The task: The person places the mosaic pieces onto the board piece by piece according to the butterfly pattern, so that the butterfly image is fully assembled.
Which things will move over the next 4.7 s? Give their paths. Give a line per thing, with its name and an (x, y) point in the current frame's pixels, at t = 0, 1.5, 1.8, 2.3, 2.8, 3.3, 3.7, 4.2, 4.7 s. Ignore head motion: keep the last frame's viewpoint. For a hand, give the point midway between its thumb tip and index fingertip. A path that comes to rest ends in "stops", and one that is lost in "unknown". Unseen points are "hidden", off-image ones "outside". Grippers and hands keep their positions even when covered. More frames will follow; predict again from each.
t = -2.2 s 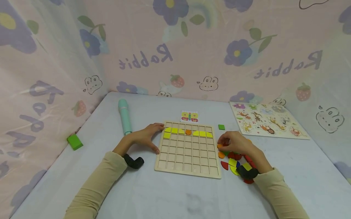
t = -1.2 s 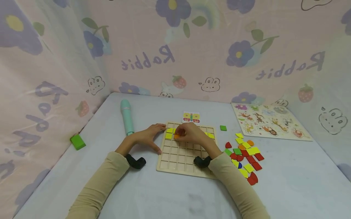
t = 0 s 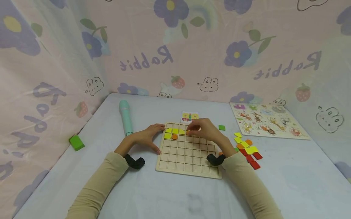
yellow square mosaic piece: (238, 140) (229, 135) (202, 133) (182, 137) stops
green square mosaic piece: (222, 128) (222, 128) (222, 128) (222, 128) (222, 128) (222, 128) (222, 128) (222, 128) (205, 131)
right hand: (190, 132) (229, 136) (205, 133) (182, 138) (182, 138) (192, 132) (220, 127) (223, 129) (206, 131)

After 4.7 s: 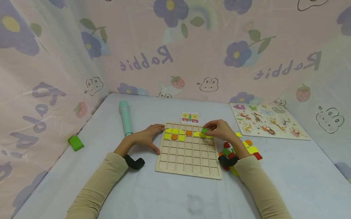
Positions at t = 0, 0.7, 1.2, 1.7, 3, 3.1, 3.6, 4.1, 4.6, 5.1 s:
green square mosaic piece: (205, 131) (189, 138) stops
yellow square mosaic piece: (245, 145) (245, 145) (245, 145) (245, 145) (240, 138) (234, 137) (201, 135) (197, 139) stops
right hand: (206, 132) (190, 139) (193, 138) (233, 135) (242, 141) (235, 139) (203, 137) (198, 140) (199, 140) (227, 142)

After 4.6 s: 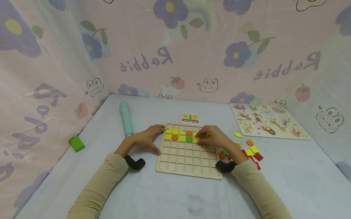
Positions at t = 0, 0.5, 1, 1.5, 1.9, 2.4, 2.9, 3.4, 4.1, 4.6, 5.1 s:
orange round mosaic piece: (238, 146) (238, 146) (238, 146) (239, 147) (239, 145) (215, 139) (204, 141) stops
right hand: (199, 140) (227, 142) (240, 146) (241, 147) (239, 146) (216, 141) (205, 142) (204, 142) (231, 141) (249, 152) (250, 153)

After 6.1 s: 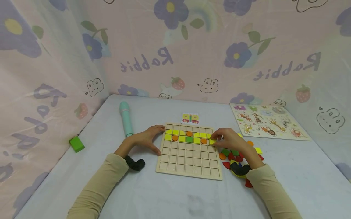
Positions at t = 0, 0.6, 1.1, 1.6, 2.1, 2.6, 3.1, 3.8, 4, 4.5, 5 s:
yellow quarter-circle mosaic piece: (239, 135) (239, 135) (239, 135) (238, 136) (236, 137) (205, 133) (172, 140) (167, 142) stops
right hand: (213, 142) (213, 143) (238, 131) (239, 137) (237, 139) (207, 135) (172, 142) (167, 144) (168, 144) (168, 144) (206, 139)

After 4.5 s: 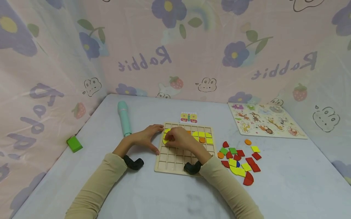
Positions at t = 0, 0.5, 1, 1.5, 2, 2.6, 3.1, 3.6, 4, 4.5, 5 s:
yellow square mosaic piece: (233, 162) (233, 162) (233, 162) (232, 162) (234, 159) (233, 156) (194, 143) (175, 143) stops
right hand: (167, 143) (204, 138) (232, 159) (234, 164) (234, 161) (233, 159) (195, 146) (175, 145) (174, 144) (173, 145) (178, 141)

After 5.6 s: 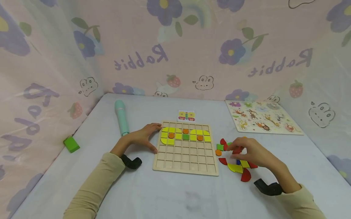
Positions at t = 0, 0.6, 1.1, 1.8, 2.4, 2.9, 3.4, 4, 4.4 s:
yellow square mosaic piece: (239, 168) (239, 168) (238, 166) (217, 151) (180, 141) stops
right hand: (231, 156) (237, 169) (237, 169) (217, 154) (181, 143) (178, 144) (179, 143) (223, 141) (232, 146)

